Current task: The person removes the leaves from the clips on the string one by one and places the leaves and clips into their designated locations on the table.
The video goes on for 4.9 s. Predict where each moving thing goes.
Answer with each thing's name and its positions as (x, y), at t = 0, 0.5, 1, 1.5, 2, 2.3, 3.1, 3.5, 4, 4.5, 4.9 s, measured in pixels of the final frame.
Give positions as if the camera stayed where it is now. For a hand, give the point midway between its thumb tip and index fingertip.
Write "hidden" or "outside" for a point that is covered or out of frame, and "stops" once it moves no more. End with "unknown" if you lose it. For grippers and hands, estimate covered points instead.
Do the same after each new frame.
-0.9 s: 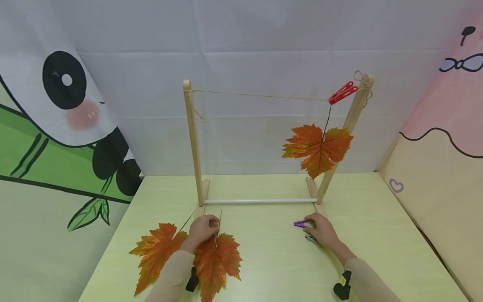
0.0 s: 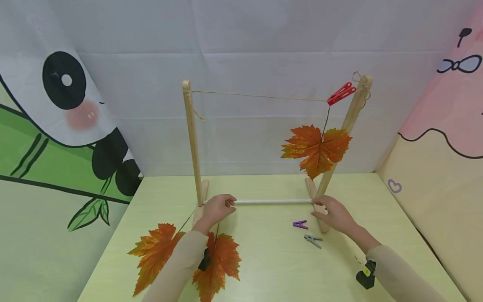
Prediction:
orange maple leaf: (318, 148) (318, 148) (318, 148) (318, 148) (318, 148) (318, 148) (323, 151) (328, 157) (320, 159) (318, 160) (315, 160)
left hand: (229, 204) (242, 190) (261, 176) (278, 167) (298, 153) (307, 139) (322, 123) (322, 128) (318, 131) stops
right hand: (305, 207) (315, 190) (316, 172) (317, 143) (324, 123) (328, 108) (337, 95) (343, 91) (338, 89) (337, 93) (338, 96)

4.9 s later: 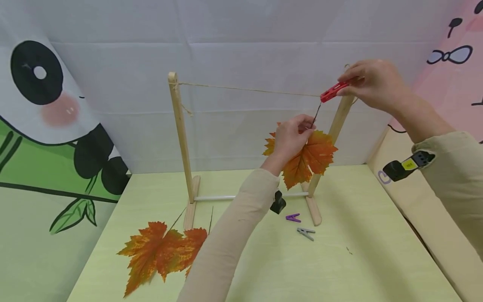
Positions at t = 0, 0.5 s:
red clothespin: (334, 91) (345, 67)
right hand: (331, 89) (343, 68)

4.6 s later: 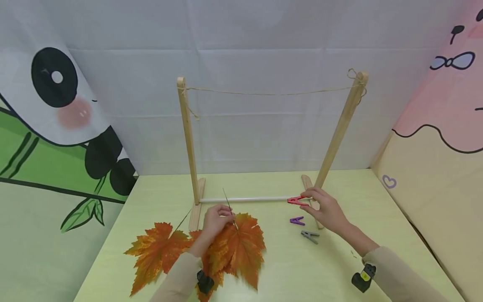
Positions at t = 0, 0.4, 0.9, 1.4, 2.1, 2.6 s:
red clothespin: (297, 200) (294, 207) (292, 216) (289, 227) (288, 239) (288, 241)
left hand: (227, 214) (229, 220) (224, 223) (224, 224) (225, 222) (220, 223)
right hand: (294, 203) (290, 210) (287, 218) (284, 228) (284, 239) (284, 241)

